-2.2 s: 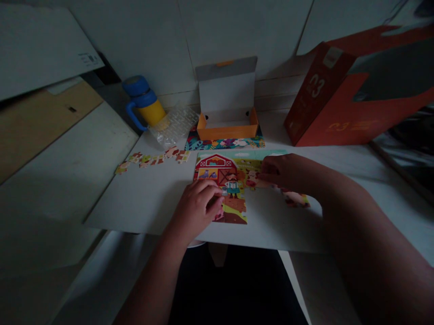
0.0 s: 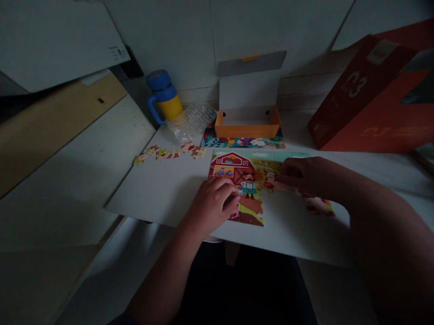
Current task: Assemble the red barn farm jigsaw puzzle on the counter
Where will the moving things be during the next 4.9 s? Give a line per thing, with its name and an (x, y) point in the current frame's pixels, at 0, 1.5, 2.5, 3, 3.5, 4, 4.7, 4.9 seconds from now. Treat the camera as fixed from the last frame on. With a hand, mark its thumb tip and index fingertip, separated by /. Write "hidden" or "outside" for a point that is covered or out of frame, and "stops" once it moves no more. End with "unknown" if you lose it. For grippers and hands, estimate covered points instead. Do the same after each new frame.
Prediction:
left hand: (237, 198)/(239, 195) (237, 197)/(239, 195) (236, 196)/(238, 195) (234, 197)/(234, 198) (242, 201)/(230, 212) (241, 203)/(227, 216) (210, 162)/(202, 169) (203, 147)/(198, 149)

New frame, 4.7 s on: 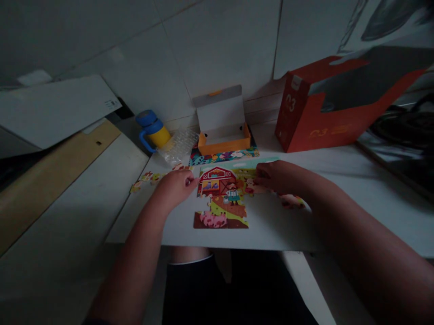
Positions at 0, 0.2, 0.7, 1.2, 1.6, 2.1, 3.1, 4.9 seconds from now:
brown and green corner puzzle piece: (188, 172) (189, 171) (190, 171) (191, 173) (189, 176) (210, 179) (296, 217) (293, 215)
left hand: (198, 179)/(192, 186) (192, 167)/(188, 169) (193, 172)/(185, 170) (196, 175)/(187, 174) (195, 178)/(185, 173) (215, 183)/(220, 170) (210, 180)/(209, 182) (181, 172)/(181, 168)
right hand: (257, 180)/(262, 182) (258, 180)/(262, 181) (261, 180)/(269, 179) (264, 179)/(271, 178) (263, 178)/(274, 177) (250, 177)/(258, 175) (304, 211)/(310, 202) (298, 217)/(306, 213)

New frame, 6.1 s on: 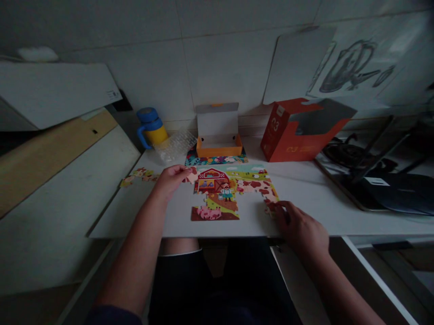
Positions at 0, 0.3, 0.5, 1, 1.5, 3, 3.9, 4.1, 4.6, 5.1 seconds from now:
pink cow-spotted puzzle piece: (190, 175) (214, 202) (221, 210) (251, 227) (244, 207) (256, 200) (262, 204) stops
left hand: (195, 168)/(191, 173) (215, 204)/(207, 193) (224, 213)/(218, 200) (246, 226)/(249, 218) (209, 210)/(209, 213) stops
right hand: (276, 208)/(277, 207) (276, 208)/(277, 207) (276, 208)/(278, 207) (251, 231)/(249, 225) (242, 207)/(243, 204) (255, 192)/(258, 193) (271, 185)/(271, 191) (268, 196)/(270, 195) (270, 209)/(269, 203) (268, 209)/(265, 198)

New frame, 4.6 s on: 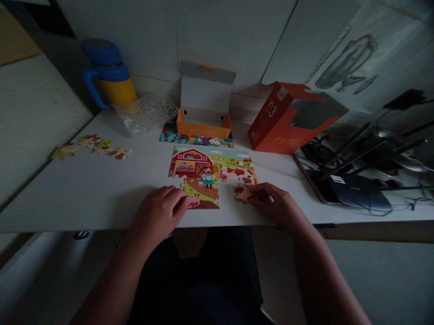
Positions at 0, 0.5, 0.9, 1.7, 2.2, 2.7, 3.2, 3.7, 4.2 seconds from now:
right hand: (250, 199)/(250, 193) (249, 199)/(247, 188) (246, 201)/(246, 191) (243, 193)/(243, 185) (244, 191)/(237, 182) (245, 190)/(236, 184) (245, 192)/(241, 181) (244, 190)/(238, 184) (242, 192)/(237, 183)

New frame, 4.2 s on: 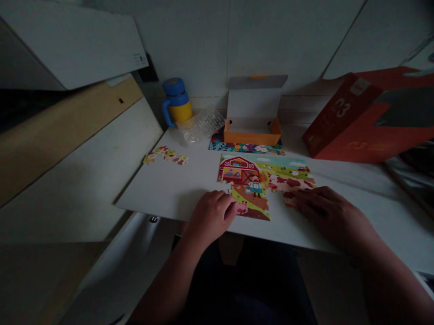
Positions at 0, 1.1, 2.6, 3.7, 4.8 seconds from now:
green puzzle piece with cow legs: (180, 160) (188, 168) (279, 218) (308, 217) hidden
left hand: (233, 206)/(232, 208) (193, 173)/(191, 169) (269, 213)/(269, 210) (294, 215)/(293, 211) (312, 232)/(309, 225)
right hand: (299, 205)/(290, 194) (306, 201)/(297, 197) (313, 199)/(304, 193) (313, 197)/(305, 196) (311, 199)/(303, 198)

